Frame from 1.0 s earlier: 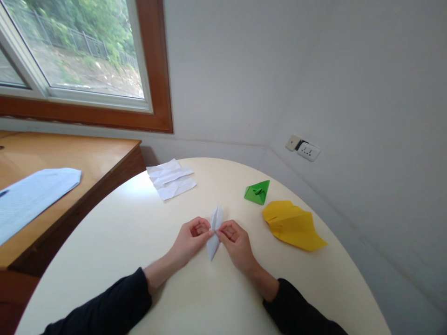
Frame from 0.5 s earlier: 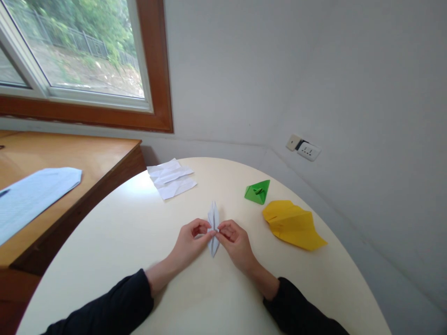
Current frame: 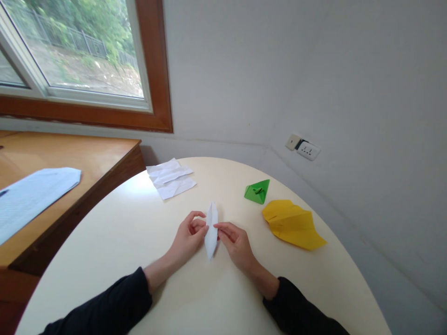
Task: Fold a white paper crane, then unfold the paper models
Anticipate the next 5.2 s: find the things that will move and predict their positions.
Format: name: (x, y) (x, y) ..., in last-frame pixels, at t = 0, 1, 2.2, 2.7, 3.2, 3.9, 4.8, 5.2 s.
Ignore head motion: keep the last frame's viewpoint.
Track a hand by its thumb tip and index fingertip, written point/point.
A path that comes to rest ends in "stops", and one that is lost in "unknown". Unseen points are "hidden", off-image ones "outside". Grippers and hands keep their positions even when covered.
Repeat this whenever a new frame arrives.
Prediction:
left hand: (212, 226)/(208, 220) (212, 229)/(215, 226) (215, 228)/(210, 240) (215, 229)/(206, 237) (215, 231)/(204, 232) (213, 231)/(205, 233) (216, 230)/(216, 231) (215, 229)/(211, 239)
right hand: (217, 232)/(213, 227) (215, 230)/(215, 227) (216, 229)/(215, 233) (215, 231)/(216, 234) (213, 233)/(217, 235) (214, 231)/(221, 232) (219, 231)/(218, 232) (217, 232)/(218, 237)

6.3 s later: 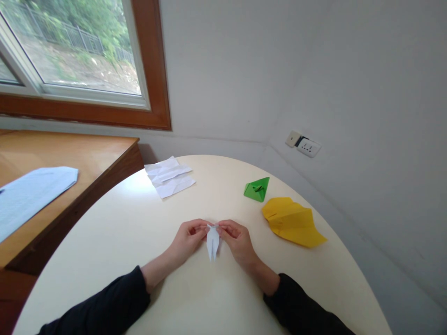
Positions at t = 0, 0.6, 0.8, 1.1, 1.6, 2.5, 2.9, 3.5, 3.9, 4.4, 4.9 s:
white paper crane: (213, 237) (213, 240) (213, 240) (212, 234) (212, 237) (210, 229) (211, 230) (204, 240) (208, 226) (213, 222) (209, 226)
left hand: (212, 229)/(216, 229) (211, 231)/(216, 232) (216, 232)/(216, 231) (215, 230)/(213, 221) (214, 228)/(209, 232) (209, 224)/(209, 217) (203, 216)/(206, 216) (190, 210)/(199, 211) (192, 209)/(195, 213) (210, 225)/(204, 227) (209, 231)/(212, 229)

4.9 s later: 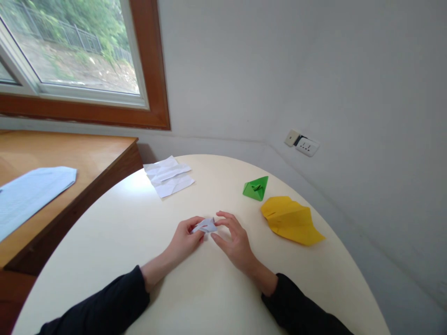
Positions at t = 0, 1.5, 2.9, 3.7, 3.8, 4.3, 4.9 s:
left hand: (208, 230)/(211, 229) (210, 228)/(208, 228) (213, 227)/(210, 226) (210, 226)/(206, 211) (209, 226)/(205, 212) (206, 225)/(205, 213) (205, 223)/(202, 216)

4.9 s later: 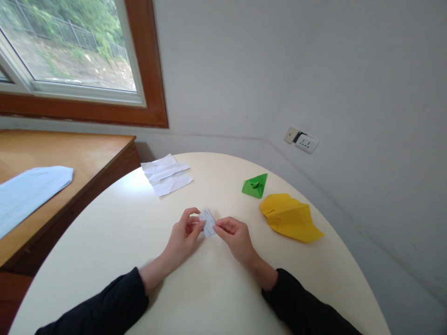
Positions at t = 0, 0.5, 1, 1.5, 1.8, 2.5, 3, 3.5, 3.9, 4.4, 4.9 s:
left hand: (204, 221)/(201, 215) (200, 219)/(201, 216) (200, 220)/(199, 221) (199, 221)/(202, 219) (199, 221)/(200, 223) (199, 222)/(204, 223) (200, 222)/(200, 225) (203, 221)/(204, 223) (204, 219)/(205, 219) (205, 219)/(204, 221) (205, 218)/(198, 217)

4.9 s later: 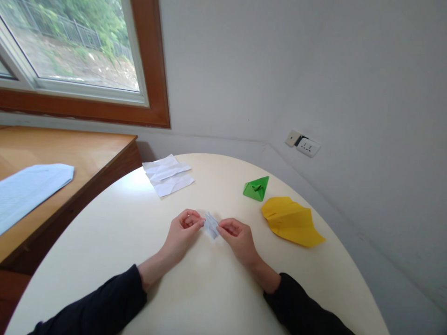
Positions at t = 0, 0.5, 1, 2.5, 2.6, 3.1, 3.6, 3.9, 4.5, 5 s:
left hand: (206, 220)/(199, 219) (204, 223)/(202, 221) (208, 225)/(207, 222) (204, 222)/(203, 226) (203, 222)/(203, 226) (206, 226)/(205, 225) (208, 233)/(208, 227) (206, 231)/(208, 233) (203, 224)/(204, 226) (202, 222)/(202, 225)
right hand: (216, 228)/(219, 227) (213, 235)/(215, 223) (216, 239)/(210, 233) (216, 234)/(213, 236) (219, 233)/(214, 236) (213, 233)/(211, 236) (214, 234)/(215, 234) (215, 235)/(216, 234) (216, 236)/(215, 234) (215, 236)/(219, 233)

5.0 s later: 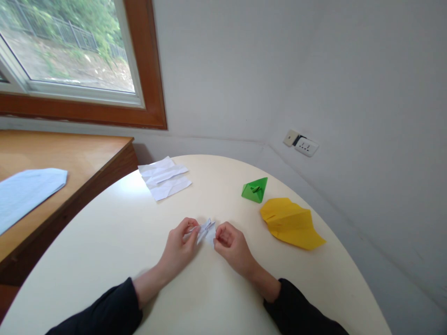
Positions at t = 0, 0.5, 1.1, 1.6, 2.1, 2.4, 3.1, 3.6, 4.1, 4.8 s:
left hand: (200, 227)/(199, 230) (201, 229)/(201, 229) (201, 224)/(197, 220) (201, 220)/(194, 215) (201, 219)/(194, 215) (200, 219)/(193, 215) (199, 218)/(192, 213) (199, 217)/(190, 213) (198, 216)/(190, 212) (195, 213)/(193, 213)
right hand: (213, 241)/(218, 238) (210, 240)/(216, 236) (206, 247)/(215, 241) (207, 247)/(214, 242) (208, 249)/(214, 243) (208, 249)/(214, 243) (207, 250)/(213, 245) (206, 250)/(213, 245) (206, 250)/(213, 245) (206, 246)/(215, 240)

